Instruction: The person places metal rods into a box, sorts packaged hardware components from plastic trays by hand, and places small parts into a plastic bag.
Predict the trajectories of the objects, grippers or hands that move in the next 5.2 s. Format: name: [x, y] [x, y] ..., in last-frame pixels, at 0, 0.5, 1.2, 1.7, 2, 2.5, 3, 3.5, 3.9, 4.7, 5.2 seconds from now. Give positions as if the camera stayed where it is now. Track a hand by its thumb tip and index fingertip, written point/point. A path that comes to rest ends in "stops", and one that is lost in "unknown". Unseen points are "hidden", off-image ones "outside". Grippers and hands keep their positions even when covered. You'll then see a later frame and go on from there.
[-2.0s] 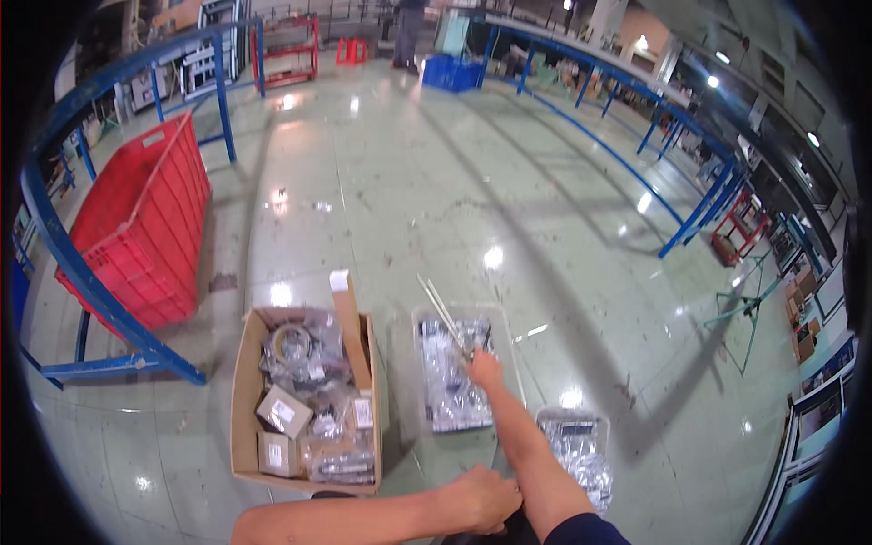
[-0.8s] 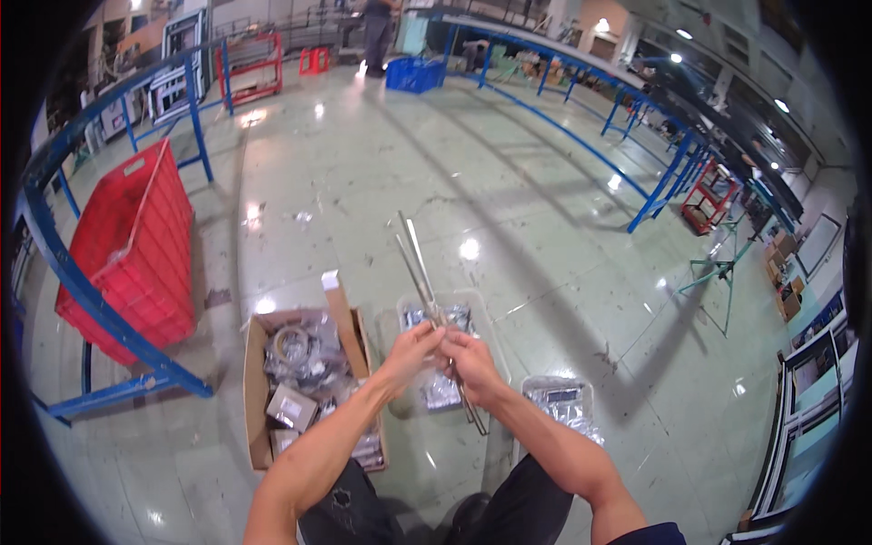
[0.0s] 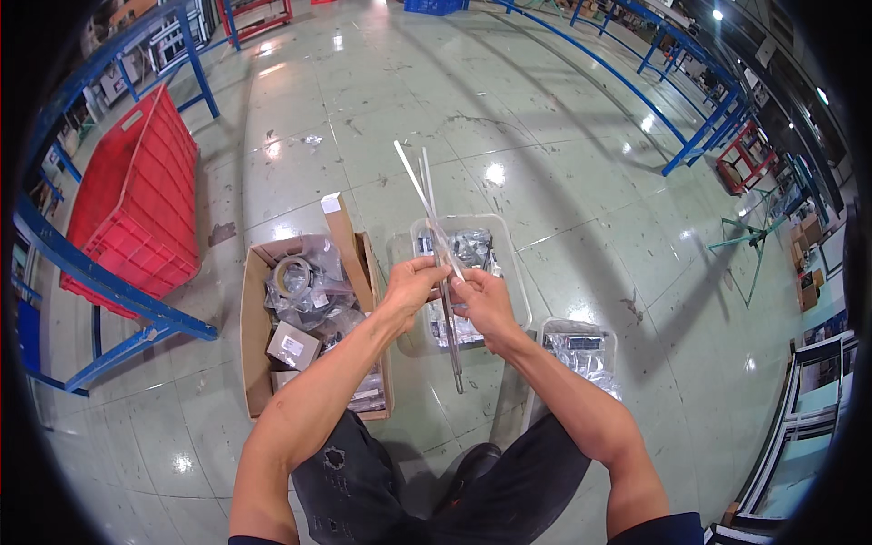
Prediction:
bundle of thin metal rods: [443, 266] [449, 260] [445, 269] [441, 263] [438, 257] [454, 272] [394, 254] [304, 235] [333, 272] [350, 249] [364, 263]
left hand: [448, 268]/[451, 269] [447, 270]/[445, 254] [443, 257]/[440, 247] [446, 257]/[433, 247] [442, 257]/[434, 253] [446, 253]/[460, 260] [383, 239]/[393, 237] [310, 223]/[317, 225] [346, 277]/[344, 278] [355, 268]/[347, 262] [360, 287]/[353, 283]
right hand: [457, 275]/[446, 276] [462, 271]/[459, 271] [466, 266]/[454, 264] [466, 266]/[461, 260] [462, 266]/[463, 265] [474, 268]/[466, 268] [402, 283]/[403, 274] [454, 310]/[460, 296] [475, 319]/[477, 305] [492, 332]/[495, 319] [477, 364]/[475, 334]

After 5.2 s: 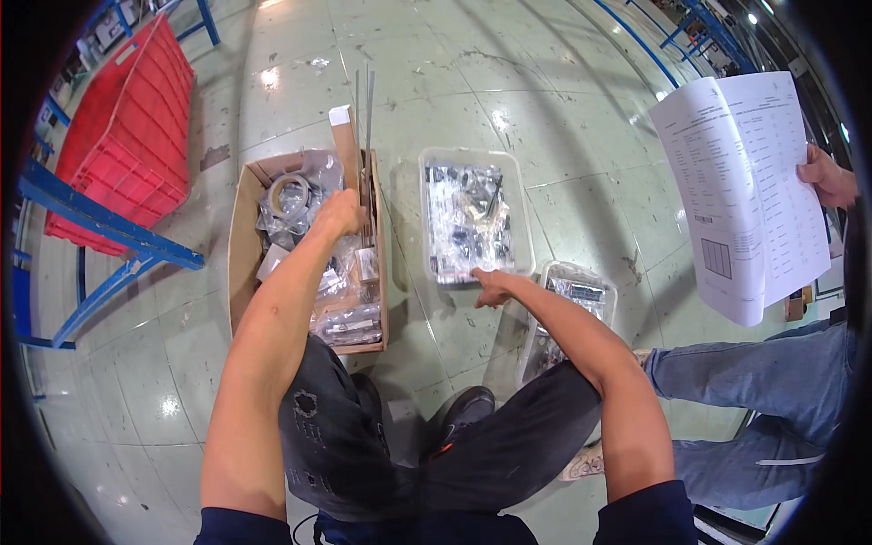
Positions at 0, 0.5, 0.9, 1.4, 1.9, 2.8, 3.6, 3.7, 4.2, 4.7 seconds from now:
large clear plastic tray of hardware: [471, 218] [465, 282] stops
clear bag of black parts: [482, 207] [482, 207] [488, 248] [499, 190] [489, 183] [493, 185] [491, 186] [490, 185] [475, 196] [475, 198]
left hand: [359, 211]/[351, 207] [346, 209]/[341, 205] [368, 197]/[361, 195] [481, 191]/[476, 177] [467, 184]/[455, 160] [454, 160]/[470, 165] [474, 179]/[462, 149] [481, 187]/[467, 156] [487, 191]/[467, 167] [480, 183]/[465, 163]
right hand: [475, 302]/[474, 272] [470, 263]/[481, 256] [488, 231]/[491, 228] [536, 183]/[526, 177] [497, 199]/[500, 171] [491, 205]/[497, 174] [495, 194]/[489, 182] [492, 195]/[485, 184] [499, 183]/[476, 198] [493, 191]/[482, 183]

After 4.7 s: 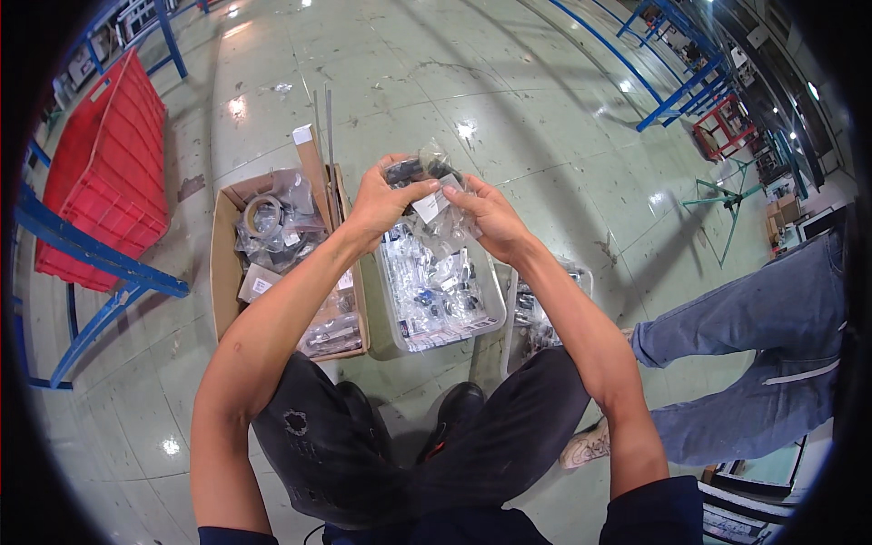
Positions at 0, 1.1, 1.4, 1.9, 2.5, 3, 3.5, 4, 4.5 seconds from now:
clear bag of black parts: [429, 193] [427, 195] [432, 199] [433, 220] [425, 217] [420, 197] [415, 190] [445, 204] [437, 198]
left hand: [435, 180]/[420, 164] [395, 174]/[412, 190] [401, 191]/[417, 209] [400, 248]/[398, 214] [432, 234]/[408, 166] [415, 199]/[401, 173] [407, 191]/[393, 168] [401, 189]/[406, 177] [391, 156]/[425, 189]
right hand: [449, 187]/[439, 181] [433, 197]/[447, 166] [439, 194]/[456, 164] [463, 212]/[468, 172] [443, 195]/[446, 180] [459, 184]/[453, 181] [462, 185]/[452, 171] [476, 184]/[454, 170] [464, 187]/[448, 174]

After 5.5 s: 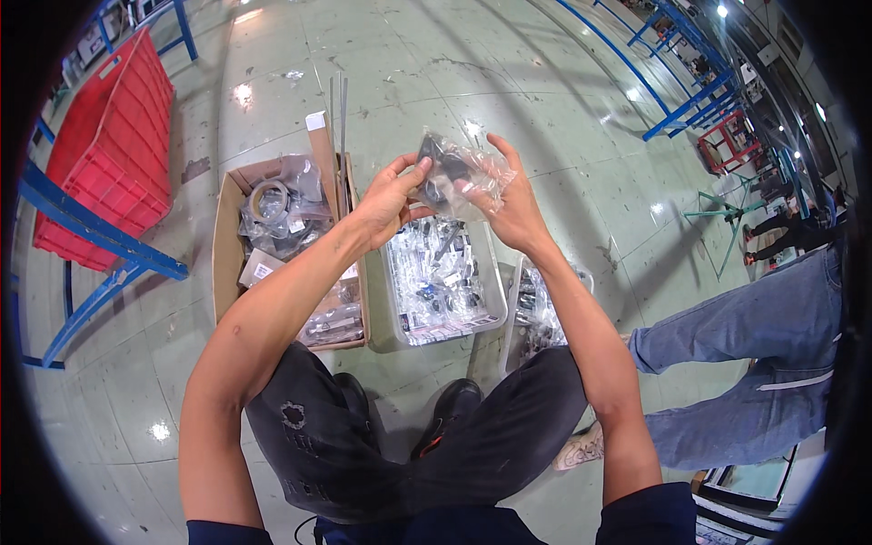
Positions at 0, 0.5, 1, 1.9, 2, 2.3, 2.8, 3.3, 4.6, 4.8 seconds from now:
clear bag of black parts: [459, 174] [452, 181] [421, 132] [428, 352] [419, 350] [414, 324] [404, 334] [395, 366] [380, 387] [374, 386]
left hand: [430, 161]/[433, 160] [415, 149]/[435, 161] [369, 117]/[393, 135] [397, 328]/[422, 337] [388, 331]/[411, 339] [377, 326]/[394, 337] [374, 334]/[391, 341] [365, 352]/[381, 356] [367, 369]/[385, 361] [363, 369]/[380, 362]
right hand: [462, 187]/[471, 160] [479, 166]/[475, 165] [491, 174]/[488, 165] [470, 262]/[470, 258] [467, 259]/[467, 253] [470, 252]/[469, 248] [422, 324]/[418, 308] [397, 373]/[397, 358] [452, 338]/[462, 332] [446, 337]/[451, 326]

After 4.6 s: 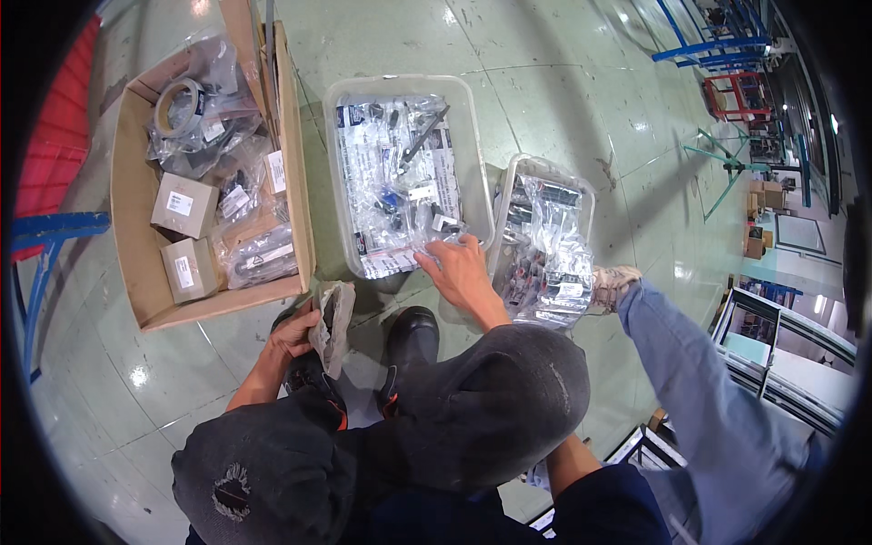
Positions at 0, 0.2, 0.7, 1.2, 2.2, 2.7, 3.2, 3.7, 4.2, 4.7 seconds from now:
right hand: [419, 260]/[430, 250] [410, 258]/[417, 242] [459, 222]/[461, 218] [410, 182]/[423, 166] [430, 174]/[428, 153] [426, 212]/[430, 174] [386, 231]/[403, 213] [427, 211]/[415, 214] [385, 227]/[393, 214] [408, 201]/[413, 192]

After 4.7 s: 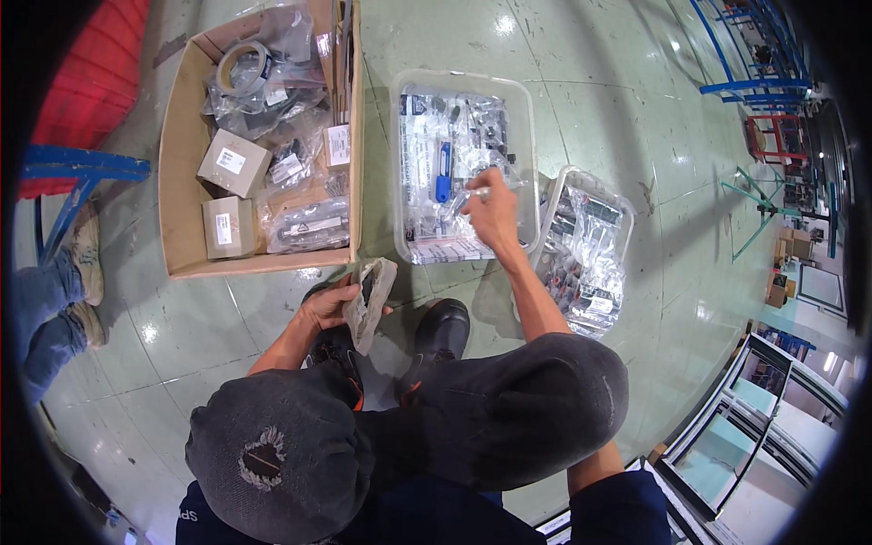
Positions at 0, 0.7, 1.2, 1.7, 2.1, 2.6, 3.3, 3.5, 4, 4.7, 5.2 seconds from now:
clear bag of black parts: [369, 301] [369, 302] [376, 298] [403, 300] stops
clear zip bag with handwriting: [450, 215] [450, 215] [439, 216] [451, 173] [464, 167] [481, 179] [471, 25] [480, 50] [513, 67] [528, 74] [504, 78]
left hand: [357, 285]/[385, 270] [357, 285]/[385, 267] [360, 284]/[384, 274] [391, 298]/[372, 261] [433, 241]/[434, 215] [475, 120]/[470, 95] outside outside [530, 18]/[498, 43] [521, 40]/[504, 53] [453, 41]/[435, 28]
right hand: [464, 196]/[469, 188] [469, 230]/[480, 218] [442, 229]/[450, 215] [464, 195]/[469, 190] [511, 151]/[493, 157] [494, 166]/[483, 146] [540, 19]/[529, 31] [527, 34]/[517, 48] [520, 43]/[525, 65] [527, 52]/[525, 71] [550, 60]/[561, 76]

